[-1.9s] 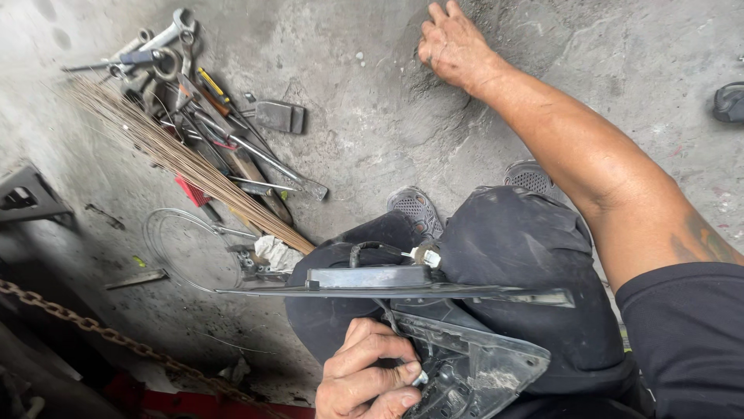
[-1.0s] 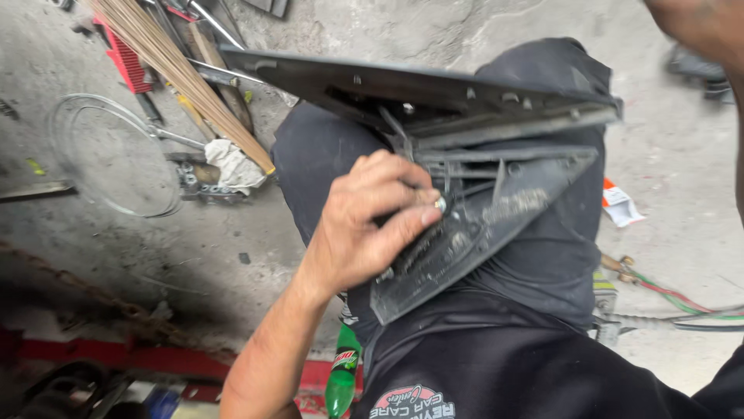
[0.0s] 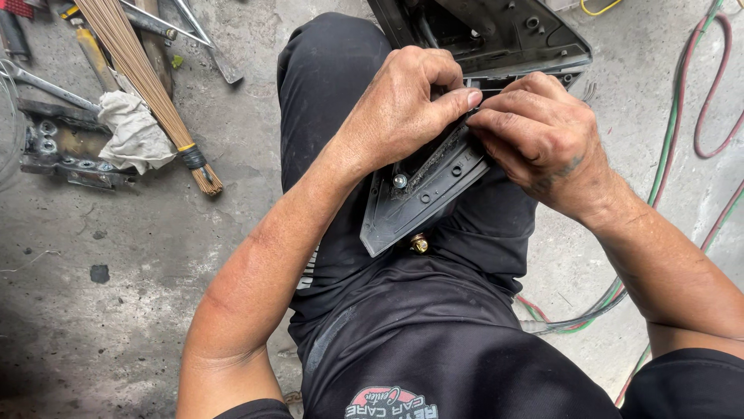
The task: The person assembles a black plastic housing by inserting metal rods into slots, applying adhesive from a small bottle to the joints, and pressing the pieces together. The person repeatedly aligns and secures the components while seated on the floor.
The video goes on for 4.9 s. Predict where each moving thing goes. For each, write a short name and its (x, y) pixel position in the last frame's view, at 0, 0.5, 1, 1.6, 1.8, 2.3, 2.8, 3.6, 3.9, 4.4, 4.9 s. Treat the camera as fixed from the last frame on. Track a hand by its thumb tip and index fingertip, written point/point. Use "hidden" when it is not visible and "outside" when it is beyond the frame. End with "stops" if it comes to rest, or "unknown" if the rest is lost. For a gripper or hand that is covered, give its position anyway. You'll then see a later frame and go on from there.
left hand: (478, 95)/(458, 98) (479, 95)/(459, 102) (477, 96)/(457, 98) (476, 97)/(454, 101) (477, 96)/(455, 101) (475, 98)/(456, 107) (473, 106)/(457, 113) (461, 115)/(450, 117) (461, 115)/(448, 116) (463, 114)/(452, 114) (456, 108)/(452, 112)
right hand: (477, 136)/(475, 116) (474, 138)/(473, 119) (474, 135)/(474, 120) (474, 136)/(479, 121) (468, 139)/(471, 122) (490, 119)/(499, 112) (485, 127)/(493, 112) (483, 132)/(493, 119) stops

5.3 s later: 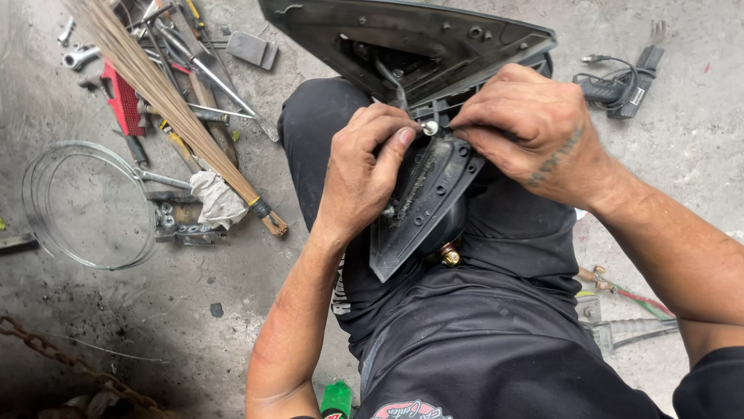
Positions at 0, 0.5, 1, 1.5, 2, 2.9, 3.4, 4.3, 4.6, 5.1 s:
left hand: (410, 130)/(415, 127) (371, 156)/(371, 119) (381, 202)/(367, 162) (393, 184)/(389, 155) (415, 175)/(404, 140) (345, 164)/(354, 136) (372, 151)/(381, 113) (368, 154)/(407, 130) (388, 138)/(423, 129) (443, 138)/(439, 126)
right hand: (459, 138)/(460, 119) (460, 128)/(463, 117) (477, 132)/(480, 119) (495, 133)/(501, 121) (501, 137)/(505, 125) (446, 121)/(449, 105) (416, 111)/(416, 87) (616, 139)/(648, 121) (656, 171)/(686, 146) (698, 183)/(701, 166)

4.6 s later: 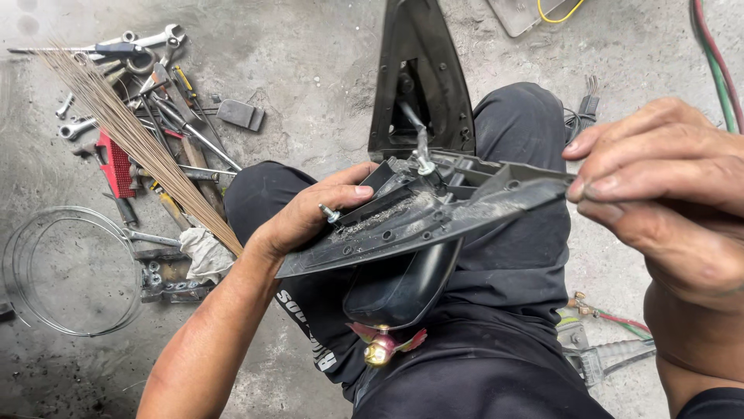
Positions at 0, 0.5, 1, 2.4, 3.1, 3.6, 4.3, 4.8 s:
left hand: (369, 192)/(399, 181) (416, 189)/(414, 176) (414, 209)/(389, 197) (259, 300)/(317, 247) (183, 271)/(235, 249) (362, 196)/(378, 165) (397, 229)/(411, 204) (393, 255)/(402, 208)
right hand: (586, 211)/(601, 192) (619, 219)/(618, 206) (606, 260)/(609, 247) (532, 264)/(535, 250) (485, 264)/(482, 251) (479, 284)/(480, 258) (499, 279)/(483, 255) (492, 276)/(473, 257)

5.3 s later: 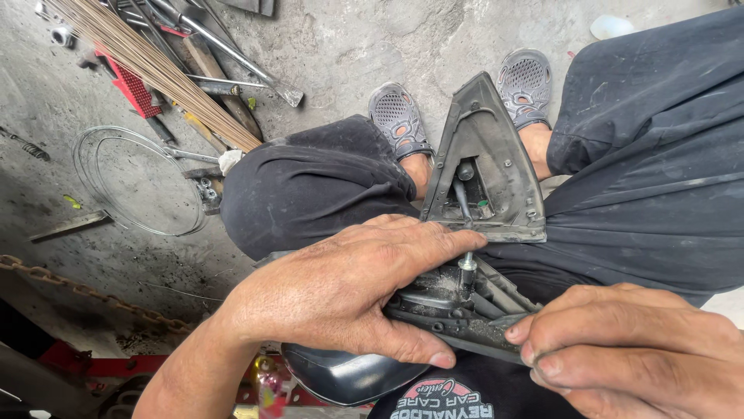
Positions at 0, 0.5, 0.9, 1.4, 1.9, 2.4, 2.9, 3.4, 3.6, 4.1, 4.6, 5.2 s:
left hand: (446, 376)/(473, 235) (413, 382)/(442, 230) (365, 326)/(382, 205) (344, 349)/(368, 286) (326, 367)/(349, 323) (316, 359)/(338, 317) (319, 356)/(337, 314) (322, 354)/(336, 311) stops
right hand: (554, 390)/(555, 360) (560, 383)/(557, 353) (555, 372)/(559, 349) outside (503, 410)/(471, 384) (489, 408)/(452, 374) (489, 401)/(454, 364) (489, 398)/(453, 357) (484, 410)/(448, 370) (493, 401)/(457, 356) (491, 402)/(459, 358) (496, 396)/(456, 351)

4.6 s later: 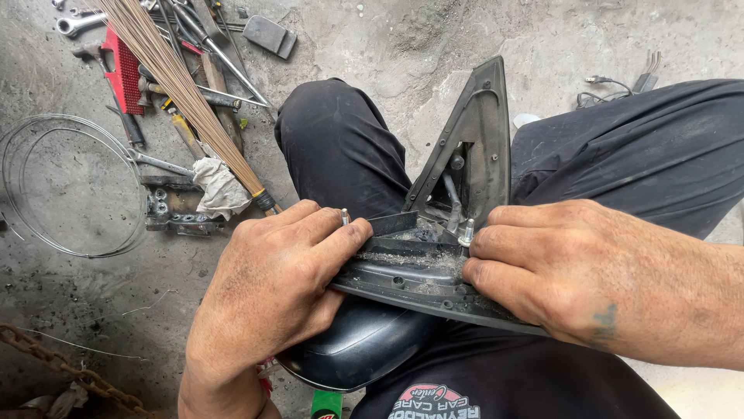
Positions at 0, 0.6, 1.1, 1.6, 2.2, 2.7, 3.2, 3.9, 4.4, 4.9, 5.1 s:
left hand: (335, 283)/(366, 224) (334, 281)/(363, 225) (330, 284)/(362, 223) (303, 289)/(313, 227) (266, 289)/(273, 274) (275, 279)/(282, 268) (301, 244)/(312, 179) (342, 239)/(339, 217) (347, 237)/(342, 228) (348, 244)/(343, 233) (348, 248)/(346, 235)
right hand: (505, 310)/(475, 272) (507, 309)/(470, 271) (517, 287)/(478, 253) (459, 92)/(457, 86) (424, 23)/(420, 19) unknown

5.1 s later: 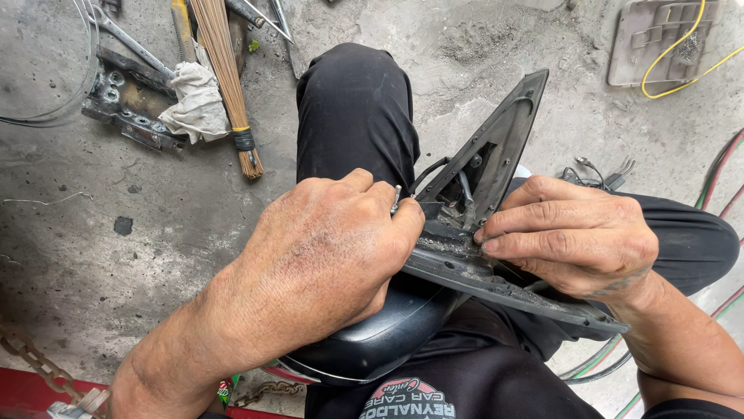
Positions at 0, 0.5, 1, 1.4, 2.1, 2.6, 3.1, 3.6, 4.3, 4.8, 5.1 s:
left hand: (378, 249)/(381, 236) (382, 254)/(383, 239) (379, 252)/(380, 238) (369, 263)/(388, 228) (348, 279)/(386, 223) (339, 282)/(384, 220) (342, 277)/(380, 222) (352, 274)/(384, 228) (365, 267)/(389, 228) (358, 270)/(386, 227) (352, 274)/(386, 225)
right hand: (494, 255)/(492, 232) (494, 276)/(492, 256) (501, 265)/(502, 246) (504, 289)/(499, 266) (505, 324)/(486, 284) (506, 311)/(496, 283) (482, 285)/(479, 254) (471, 274)/(475, 246) (483, 272)/(468, 245) (495, 271)/(467, 255) (500, 273)/(471, 247)

